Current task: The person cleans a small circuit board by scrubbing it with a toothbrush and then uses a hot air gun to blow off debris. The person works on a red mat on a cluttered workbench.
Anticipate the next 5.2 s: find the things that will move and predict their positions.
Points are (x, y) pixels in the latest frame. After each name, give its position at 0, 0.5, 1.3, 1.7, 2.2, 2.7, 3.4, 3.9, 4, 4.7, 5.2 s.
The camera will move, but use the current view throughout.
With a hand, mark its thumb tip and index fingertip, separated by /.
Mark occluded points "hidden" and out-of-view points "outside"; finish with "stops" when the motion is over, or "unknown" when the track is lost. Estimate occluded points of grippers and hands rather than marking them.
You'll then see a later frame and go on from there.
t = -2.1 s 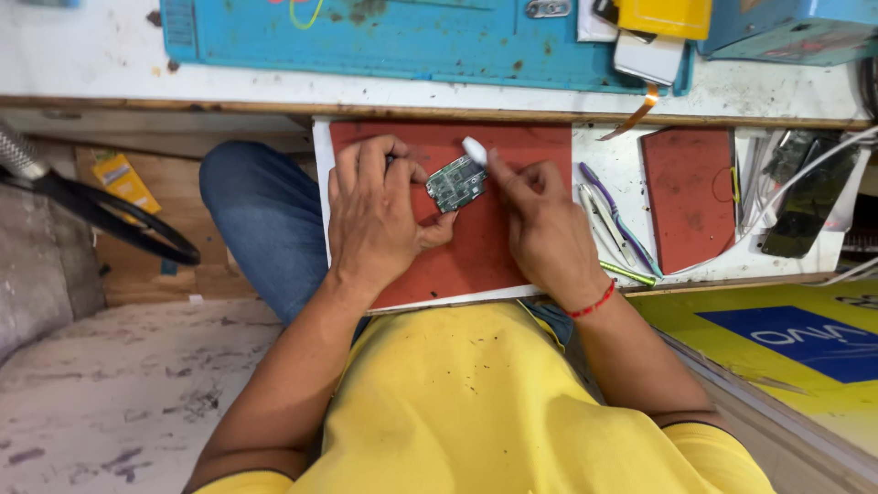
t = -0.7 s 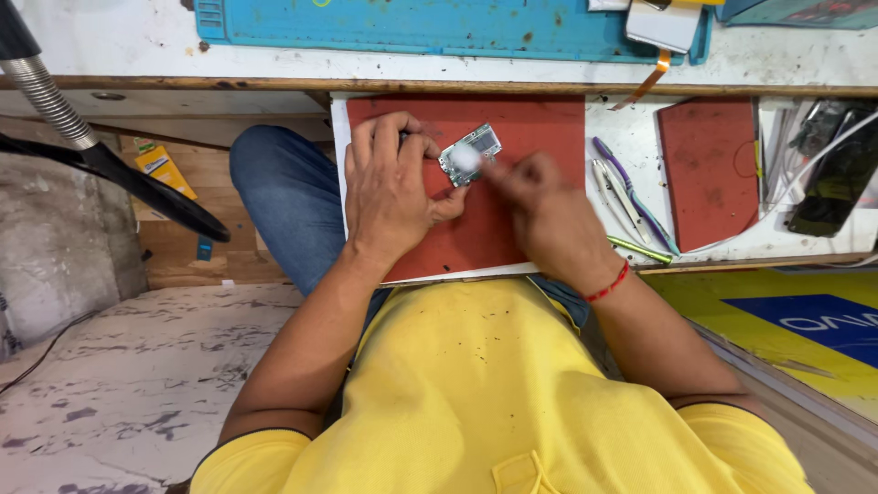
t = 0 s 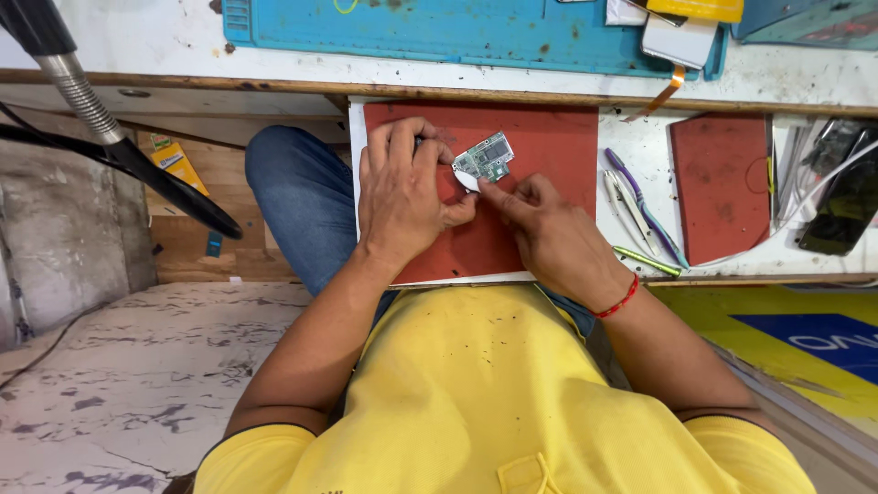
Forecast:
white toothbrush: (475, 187) (473, 186) (498, 144) (482, 181) (476, 191) (482, 194) (478, 162) (460, 193) (478, 204) (474, 220) (469, 218)
left hand: (463, 197)/(442, 158) (463, 195)/(443, 158) (465, 196)/(442, 159) (464, 196)/(441, 159) (462, 198)/(441, 166) (461, 199)/(441, 161) (468, 196)/(433, 166) (467, 200)/(487, 206) (469, 211)/(489, 226) (468, 230)/(491, 220) (465, 231)/(471, 203)
right hand: (527, 208)/(492, 165) (524, 206)/(488, 166) (533, 193)/(500, 152) (537, 204)/(499, 163) (532, 207)/(496, 169) (539, 223)/(495, 180) (508, 189)/(486, 146) (501, 206)/(511, 162) (511, 197)/(517, 146) (504, 187)/(495, 163) (510, 174)/(501, 137)

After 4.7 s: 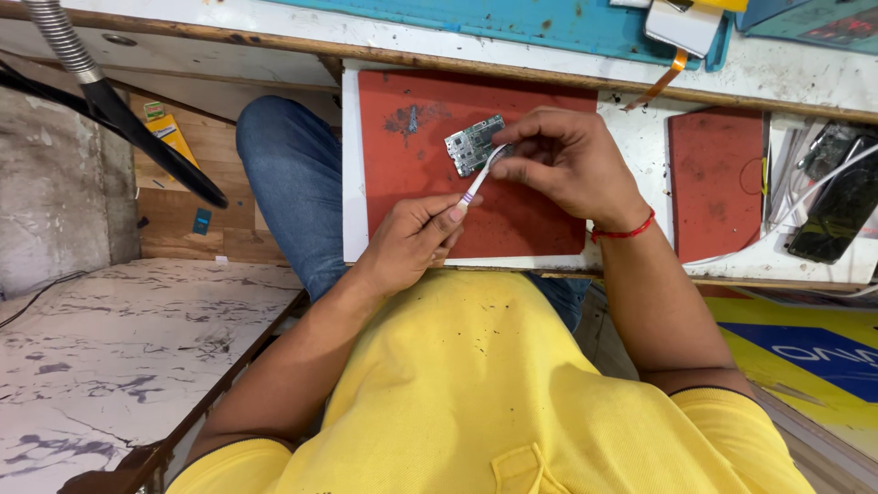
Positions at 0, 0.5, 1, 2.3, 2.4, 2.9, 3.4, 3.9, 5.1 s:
white toothbrush: (468, 199) (463, 195) (449, 189) (403, 177) (425, 186) (434, 181) (429, 190) (412, 187) (412, 182)
small green circuit board: (475, 144) (475, 144) (471, 156) (455, 157) (452, 153) (450, 157) (450, 160) (455, 153) (463, 162)
left hand: (461, 208)/(486, 201) (458, 208)/(467, 180) (413, 206)/(434, 171) (394, 201)/(405, 182) (403, 208)/(418, 187) (407, 199)/(423, 174) (392, 206)/(414, 180) (388, 210)/(403, 185) (398, 210)/(414, 186)
right hand: (502, 165)/(495, 140) (509, 153)/(502, 113) (495, 176)/(489, 126) (485, 165)/(476, 132) (485, 161)/(474, 129) (486, 164)/(475, 132) (487, 163)/(476, 132) (478, 176)/(471, 131) (495, 166)/(481, 136)

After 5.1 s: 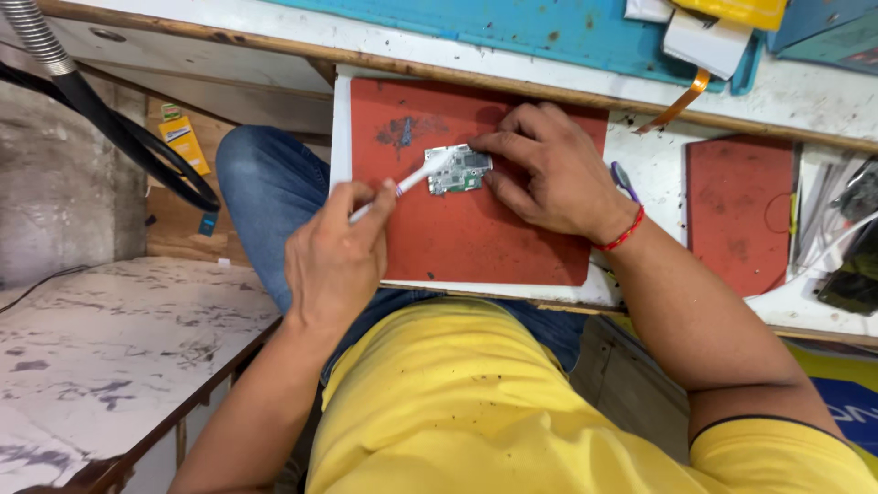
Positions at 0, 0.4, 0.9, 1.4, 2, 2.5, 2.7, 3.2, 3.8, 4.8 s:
white toothbrush: (402, 187) (419, 199) (405, 185) (395, 174) (410, 192) (411, 204) (402, 191) (406, 191) (399, 194) (409, 177)
small green circuit board: (458, 169) (445, 163) (445, 164) (442, 161) (441, 178) (439, 185) (443, 181) (443, 166) stops
right hand: (493, 174)/(478, 142) (489, 171)/(473, 139) (487, 172)/(472, 141) (486, 171)/(469, 136) (480, 185)/(468, 151) (476, 198)/(465, 155) (472, 210)/(460, 161) (475, 194)/(467, 146) (473, 180)/(471, 136) (477, 176)/(468, 140)

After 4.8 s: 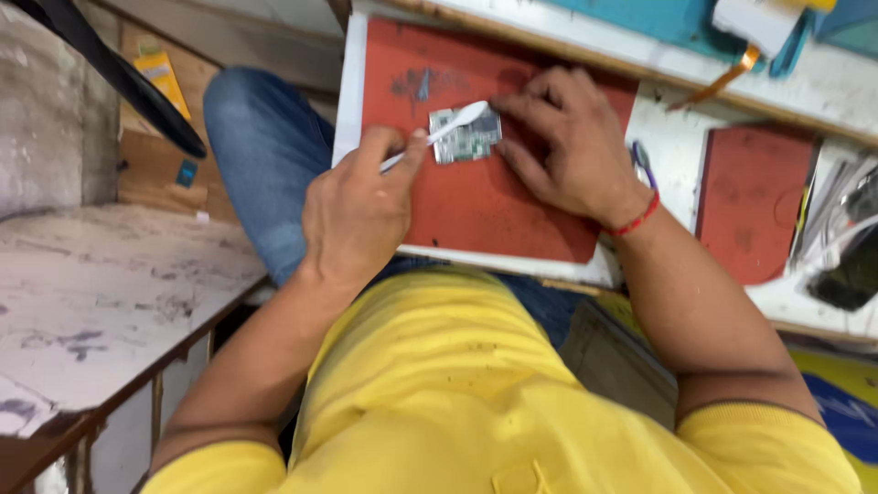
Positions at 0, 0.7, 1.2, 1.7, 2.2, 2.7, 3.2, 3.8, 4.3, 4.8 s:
white toothbrush: (427, 141) (414, 132) (425, 177) (418, 161) (431, 193) (552, 183) (546, 162) (517, 155) (537, 130) (505, 169)
small green circuit board: (465, 134) (463, 133) (462, 129) (462, 131) (492, 142) (492, 142) (492, 142) (479, 138) stops
left hand: (406, 176)/(426, 152) (387, 169)/(415, 142) (389, 178)/(406, 159) (383, 175)/(406, 151) (432, 215)/(440, 195) (432, 249)/(422, 188) (448, 237)/(426, 153) (477, 173)/(455, 108) (474, 173)/(455, 123) (475, 178)/(442, 138)
right hand: (496, 147)/(491, 107) (496, 145)/(492, 105) (500, 142)/(498, 101) (490, 165)/(491, 107) (464, 220)/(470, 166) (550, 209)/(550, 173) (553, 181)/(548, 133) (554, 214)/(526, 160) (539, 191)/(521, 149) (553, 221)/(519, 166)

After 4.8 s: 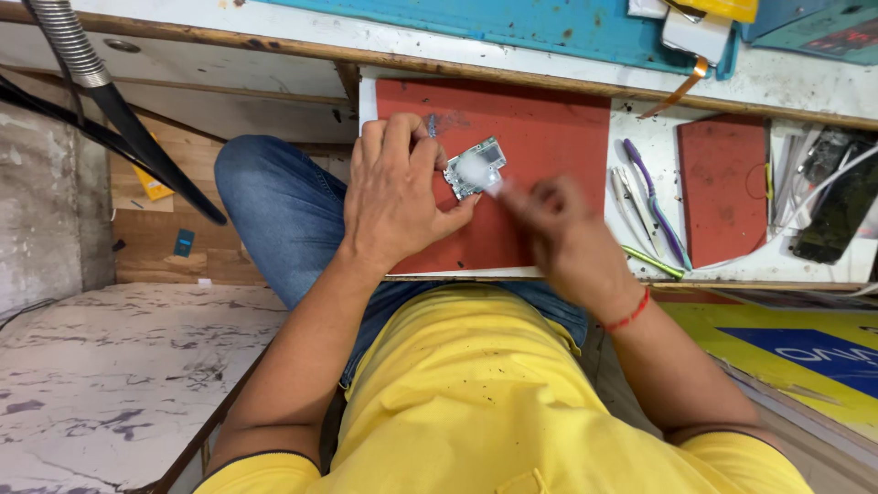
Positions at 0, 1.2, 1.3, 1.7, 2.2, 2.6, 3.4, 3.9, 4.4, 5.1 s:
white toothbrush: (495, 187) (495, 206) (528, 168) (492, 197) (489, 191) (486, 195) (512, 165) (524, 163) (515, 157) (499, 158)
left hand: (471, 198)/(438, 167) (467, 198)/(442, 159) (467, 199)/(440, 161) (469, 200)/(436, 164) (467, 203)/(435, 149) (466, 199)/(438, 157) (468, 195)/(440, 163) (463, 198)/(436, 163) (456, 199)/(427, 165) (454, 202)/(423, 171)
right hand: (544, 226)/(508, 183) (541, 222)/(510, 184) (544, 221)/(518, 184) (540, 227)/(507, 187) (526, 217)/(495, 181) (543, 216)/(503, 180) (541, 213)/(508, 178) (542, 213)/(514, 178) (537, 212)/(516, 177) (524, 216)/(495, 178)

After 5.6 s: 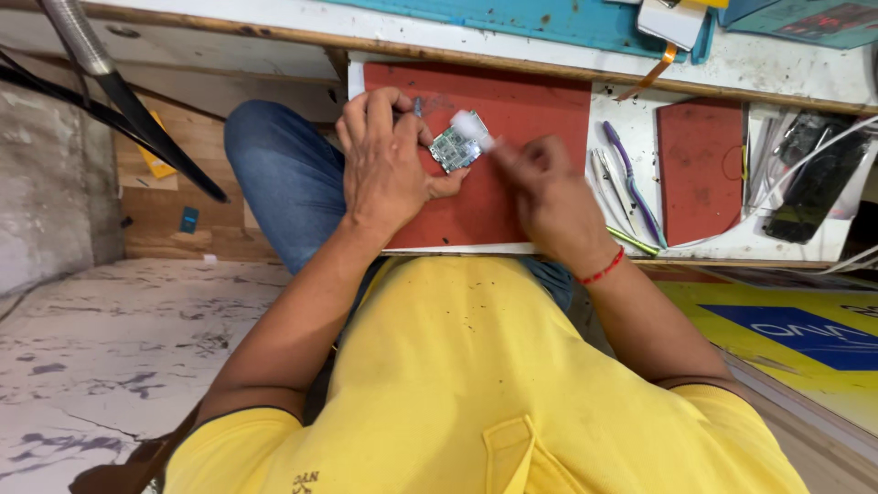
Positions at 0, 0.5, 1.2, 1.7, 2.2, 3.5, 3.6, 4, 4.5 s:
white toothbrush: (488, 144) (458, 139) (469, 161) (472, 169) (480, 160) (474, 146) (497, 122) (472, 136) (475, 159)
small green circuit board: (458, 144) (463, 123) (460, 133) (464, 136) (467, 133) (466, 129) stops
left hand: (458, 172)/(424, 143) (463, 169)/(426, 122) (456, 171)/(434, 138) (456, 169)/(433, 138) (463, 169)/(432, 128) (454, 159)/(428, 121) (453, 159)/(429, 123) (453, 159)/(424, 112) (452, 157)/(433, 120)
right hand: (522, 193)/(488, 157) (508, 181)/(472, 149) (516, 189)/(489, 159) (525, 197)/(488, 158) (513, 187)/(481, 155) (520, 173)/(490, 136) (526, 168)/(499, 133) (512, 174)/(479, 142) (523, 178)/(493, 144)

